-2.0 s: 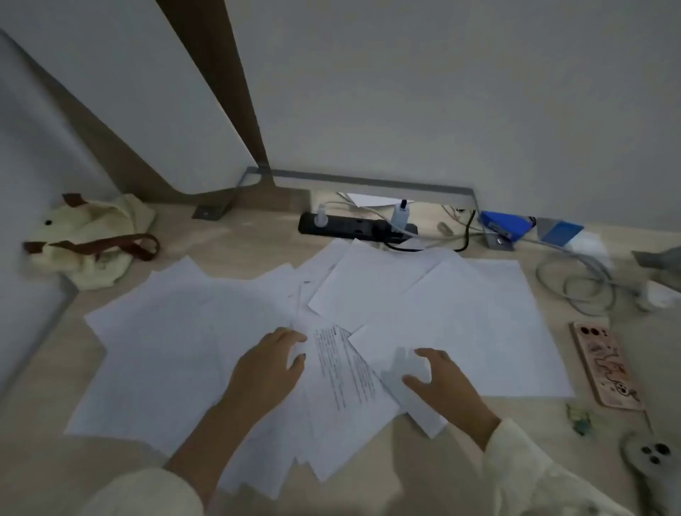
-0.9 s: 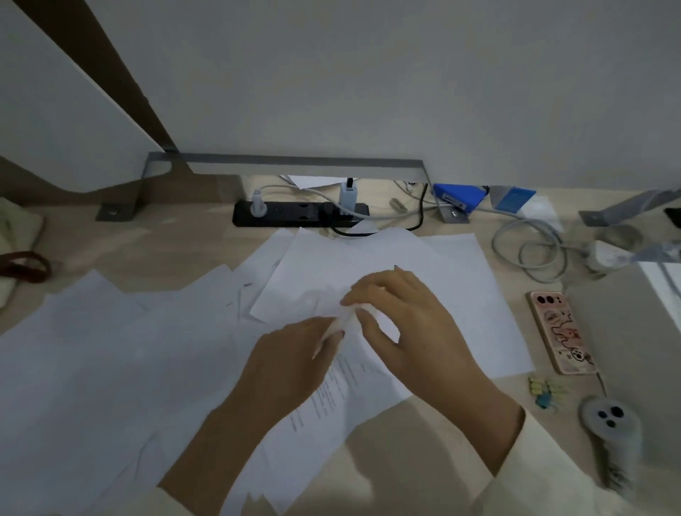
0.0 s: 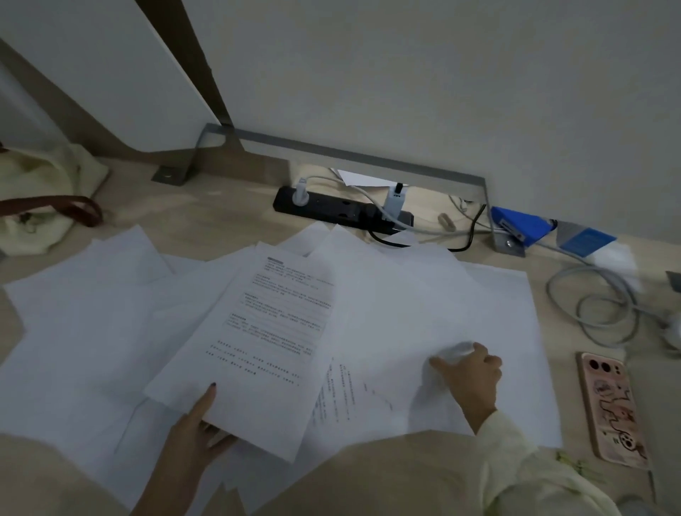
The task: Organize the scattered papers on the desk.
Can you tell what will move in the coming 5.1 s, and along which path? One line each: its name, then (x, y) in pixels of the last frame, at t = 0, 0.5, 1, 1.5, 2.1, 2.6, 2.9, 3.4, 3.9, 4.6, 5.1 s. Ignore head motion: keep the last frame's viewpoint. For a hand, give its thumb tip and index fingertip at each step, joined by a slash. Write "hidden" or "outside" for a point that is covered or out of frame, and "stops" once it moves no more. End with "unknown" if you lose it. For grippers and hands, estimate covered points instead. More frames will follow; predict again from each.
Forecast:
white sheet with boxed text: (255, 346) (286, 348) (300, 352) (301, 360) (310, 359) (304, 353) (305, 345) (285, 361) (254, 333) (264, 330) (220, 323)
white sheet with boxed text: (410, 325) (403, 325) (429, 326) (446, 336) (405, 339) (406, 339) (422, 283) (370, 322) (321, 336) (339, 347) (306, 350)
white sheet with dense text: (335, 399) (335, 399) (335, 399) (335, 399) (335, 399) (335, 399) (335, 399) (335, 399) (335, 399) (391, 437) (492, 291)
left hand: (221, 386)/(222, 381) (226, 398)/(239, 397) (238, 401)/(242, 388) (265, 410)/(257, 394) (263, 397)/(264, 384) (253, 395)/(258, 387) (258, 398)/(261, 381) (280, 405)/(288, 388) (278, 400)/(286, 387) (301, 378)/(295, 361) (239, 373)/(230, 350)
right hand: (429, 363)/(474, 350) (414, 355)/(464, 359) (469, 347)/(458, 353) (489, 388)/(513, 342) (429, 354)/(454, 319) (437, 339)/(461, 317) (507, 299)/(512, 304) (341, 427)/(337, 407) (344, 385)/(342, 372) (456, 413)/(461, 420) (569, 366)/(570, 359)

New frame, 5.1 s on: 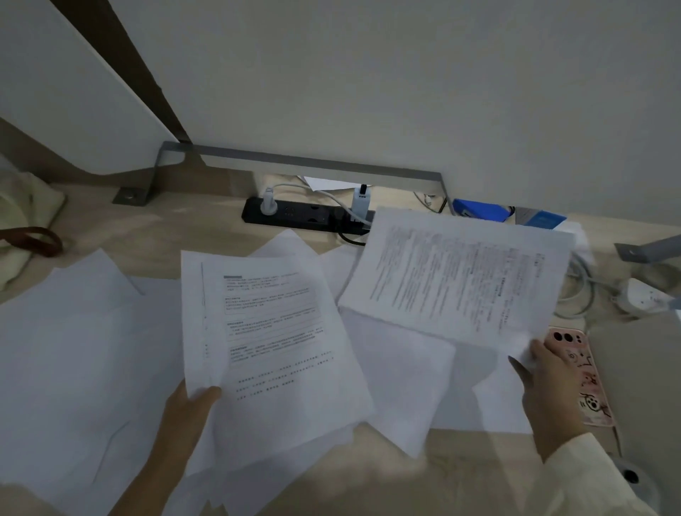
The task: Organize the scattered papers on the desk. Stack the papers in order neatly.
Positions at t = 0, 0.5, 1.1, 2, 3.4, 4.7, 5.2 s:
white sheet with boxed text: (287, 356) (273, 296) hidden hidden hidden hidden hidden
white sheet with dense text: (458, 279) (335, 382) (300, 389) (306, 379) (372, 458) hidden hidden
white sheet with dense text: (404, 378) (404, 378) (404, 378) (422, 331) (306, 375) (298, 378) (250, 319)
white sheet with boxed text: (484, 394) (484, 394) (484, 394) (484, 394) (484, 394) (367, 344) (328, 384)
left hand: (221, 388)/(210, 366) (238, 402)/(232, 383) (264, 390)/(257, 381) (255, 388)/(253, 372) (272, 394)/(269, 363) (284, 387)/(290, 373) (297, 393)/(288, 365)
right hand: (532, 340)/(532, 334) (437, 345)/(425, 346) (349, 292)/(340, 285) (455, 333)/(449, 331) (459, 367)/(486, 353) (328, 381)/(338, 388) (333, 385)/(329, 389)

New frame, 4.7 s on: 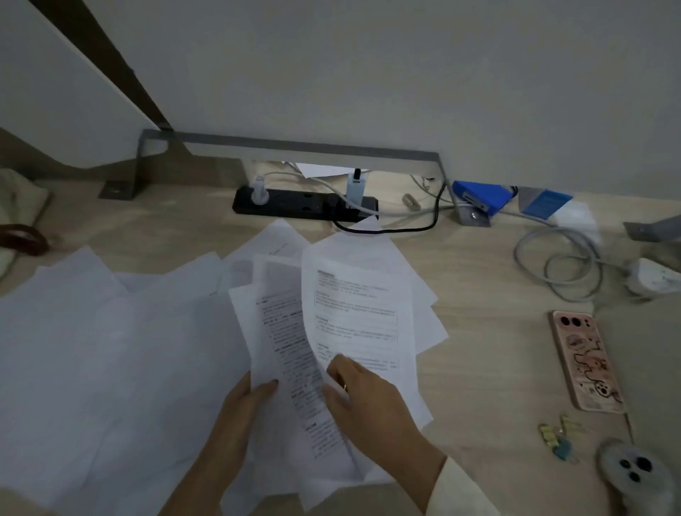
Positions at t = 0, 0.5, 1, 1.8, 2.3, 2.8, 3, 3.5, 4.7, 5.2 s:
white sheet with dense text: (293, 372) (239, 313) (231, 244) hidden hidden hidden hidden hidden hidden hidden
white sheet with boxed text: (362, 335) (325, 377) (349, 314) (353, 321) (419, 322) (473, 424) (473, 419) (452, 373) stops
white sheet with boxed text: hidden hidden hidden (320, 367) (320, 367) (320, 367) (320, 367) (365, 345) (109, 324) (87, 340)
white sheet with dense text: (378, 255) (378, 255) (378, 255) (378, 255) (378, 255) (378, 255) (378, 255) (378, 255) (378, 255) (340, 295)
left hand: (278, 383)/(285, 368) (292, 388)/(283, 360) (276, 349)/(276, 313) (288, 324)/(275, 297) (364, 331)/(365, 306) (408, 381)/(420, 393) (398, 383)/(408, 369) (274, 370)/(249, 343) (119, 386)/(111, 373) (106, 408)/(122, 402)
right hand: (322, 376)/(333, 382) (328, 379)/(324, 383) (414, 328)/(403, 308) (410, 338)/(416, 298) (486, 341)/(480, 339) (536, 416)/(527, 404) (534, 422)/(533, 396) (393, 357)/(388, 341) (272, 364)/(292, 317) (305, 362)/(291, 338)

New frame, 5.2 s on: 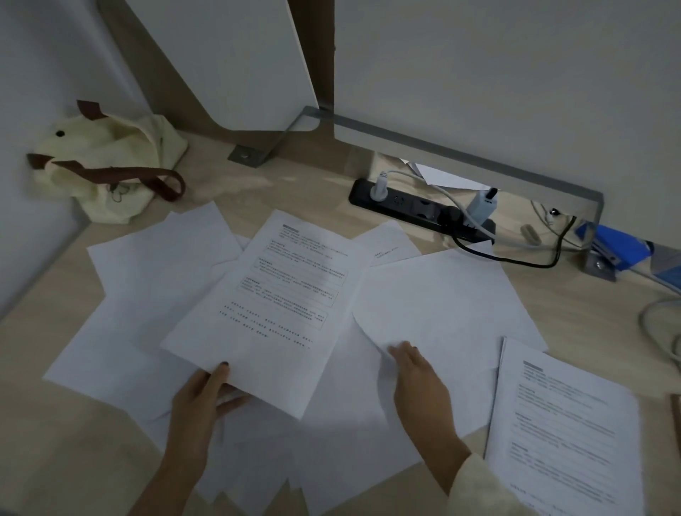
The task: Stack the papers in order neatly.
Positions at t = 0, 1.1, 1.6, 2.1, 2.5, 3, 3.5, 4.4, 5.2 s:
white sheet with boxed text: (271, 309) (295, 308) (293, 280) (290, 248) (253, 204) (196, 242) (198, 244) (190, 313) (212, 288)
white sheet with dense text: (447, 314) (357, 372) (320, 370) (309, 376) (269, 348) (236, 361) (249, 364) (280, 419) (302, 451)
white sheet with boxed text: (356, 415) (356, 415) (356, 415) (356, 415) (356, 415) (359, 346) (374, 312) (324, 349) (302, 337)
left hand: (225, 365)/(237, 363) (233, 377)/(243, 372) unknown
right hand: (405, 373)/(393, 345) (450, 398)/(446, 378) (409, 322)/(407, 303) (406, 321)/(407, 297) (378, 317)/(396, 278) (375, 314)/(410, 287) (435, 272)/(431, 275) (342, 426)/(323, 398) (365, 398)/(360, 407)

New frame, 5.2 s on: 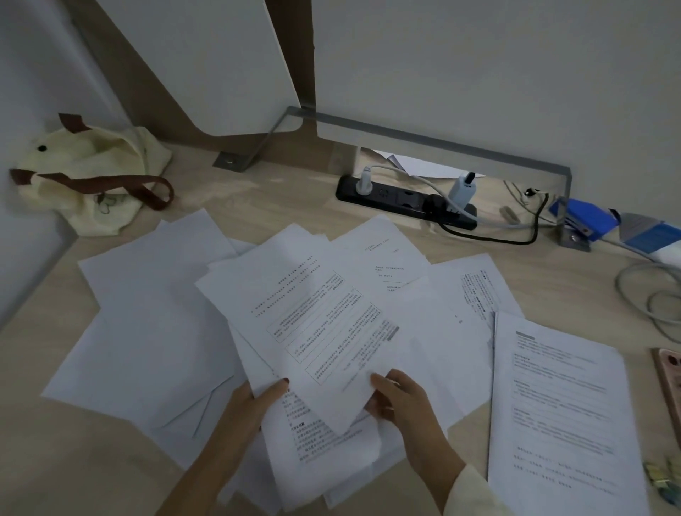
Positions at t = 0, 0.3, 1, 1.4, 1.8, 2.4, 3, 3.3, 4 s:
white sheet with boxed text: (231, 271) (235, 267) (288, 244) (284, 235) (283, 236) (271, 243) (233, 227) (194, 253) (175, 241)
white sheet with dense text: (314, 442) (296, 428) (294, 268) (288, 262) (286, 264) (279, 270) (238, 261) (197, 284) (186, 275)
white sheet with boxed text: (309, 319) (338, 334) (325, 367) (310, 362) (311, 359) (314, 367) (299, 365) (271, 389) (270, 386)
white sheet with boxed text: hidden hidden hidden (422, 361) (416, 355) (434, 380) (487, 204) (413, 281) (413, 295)
white sheet with dense text: hidden hidden hidden hidden hidden hidden (414, 100) (322, 251) (355, 311)
left hand: (289, 380)/(288, 368) (259, 382)/(262, 366) (285, 350)/(281, 333) (260, 338)/(259, 325) (260, 338)/(258, 327) (264, 347)/(257, 337) (237, 354)/(233, 335) (194, 384)/(189, 362) (190, 381)/(193, 359)
right hand: (372, 378)/(368, 388) (420, 359)/(431, 365) (344, 279)/(337, 266) (437, 321)/(463, 304) (431, 323)/(444, 308) (418, 371)/(421, 363) (558, 279)/(547, 274) (415, 374)/(405, 357) (426, 336)/(418, 327)

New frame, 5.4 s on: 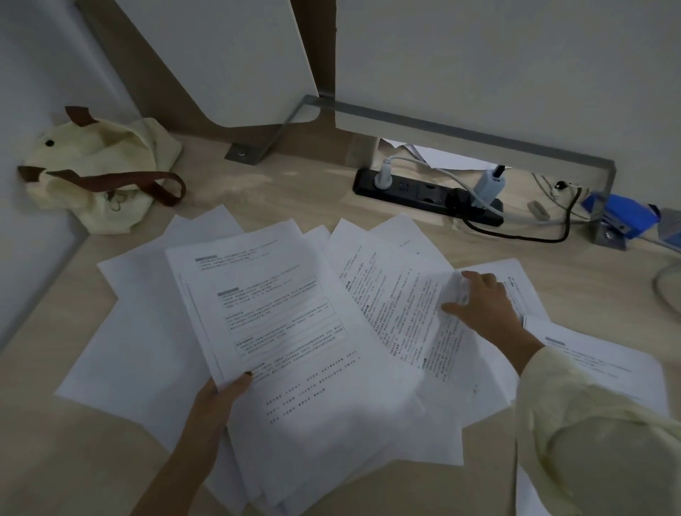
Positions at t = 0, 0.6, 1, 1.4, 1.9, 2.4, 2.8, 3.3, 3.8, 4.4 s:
white sheet with boxed text: (229, 250) (229, 248) (240, 243) (241, 269) (275, 244) (393, 118) hidden hidden hidden hidden
white sheet with boxed text: (303, 367) (304, 361) (322, 359) (311, 389) hidden hidden hidden hidden hidden hidden
white sheet with dense text: (410, 309) (405, 309) (445, 278) (387, 333) (337, 381) (377, 282) (390, 307) (397, 313) (515, 408) (585, 449)
left hand: (252, 372)/(251, 355) (251, 373)/(247, 357) (270, 371)/(265, 349) (294, 366)/(291, 354) (304, 383)/(300, 350) (306, 335)/(305, 298) (318, 325)/(305, 290) (324, 353)/(321, 320) (479, 366)/(494, 362) (536, 413)/(545, 400)
right hand: (441, 305)/(463, 273) (450, 292)/(470, 276) (543, 255)/(537, 249) (483, 344)/(480, 339) (420, 373)/(429, 351) (467, 323)/(463, 289) (458, 327)/(462, 299) (458, 358)/(462, 323) (612, 417)/(598, 426) outside/(676, 456)

